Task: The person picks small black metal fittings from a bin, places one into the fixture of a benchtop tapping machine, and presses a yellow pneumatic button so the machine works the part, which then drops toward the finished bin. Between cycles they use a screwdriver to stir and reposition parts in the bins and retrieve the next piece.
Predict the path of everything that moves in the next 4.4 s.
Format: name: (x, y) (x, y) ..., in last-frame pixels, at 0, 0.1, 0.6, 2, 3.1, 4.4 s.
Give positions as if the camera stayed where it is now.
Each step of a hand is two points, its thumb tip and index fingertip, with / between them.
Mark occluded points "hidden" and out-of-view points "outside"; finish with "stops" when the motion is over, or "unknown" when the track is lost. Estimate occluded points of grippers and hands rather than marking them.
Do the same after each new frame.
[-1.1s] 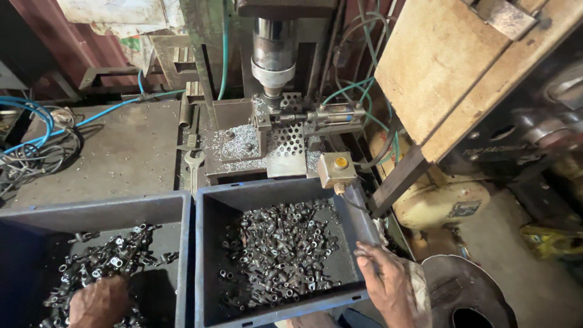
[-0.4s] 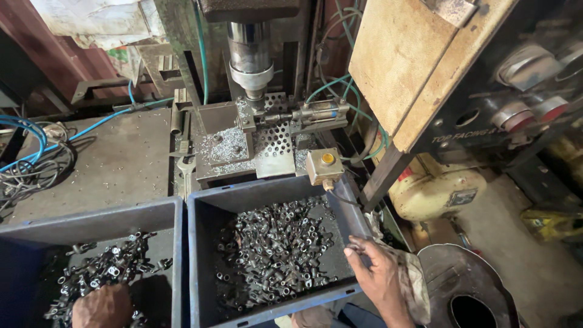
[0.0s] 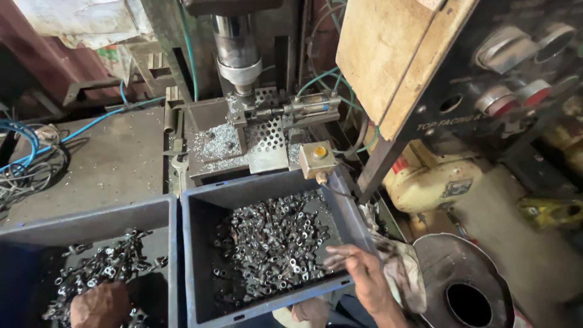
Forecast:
blue-handled screwdriver: hidden hidden hidden (231, 212) (217, 219) (247, 259)
left hand: (119, 298)/(116, 301) (118, 297)/(115, 299) (119, 296)/(117, 294) (236, 221)/(231, 194) (212, 230)/(208, 220) (239, 282)/(237, 267)
right hand: (349, 257)/(331, 249) (335, 260)/(323, 252) (332, 257)/(327, 242) (342, 244)/(338, 235) (335, 242)/(336, 230) (292, 144)/(293, 135)

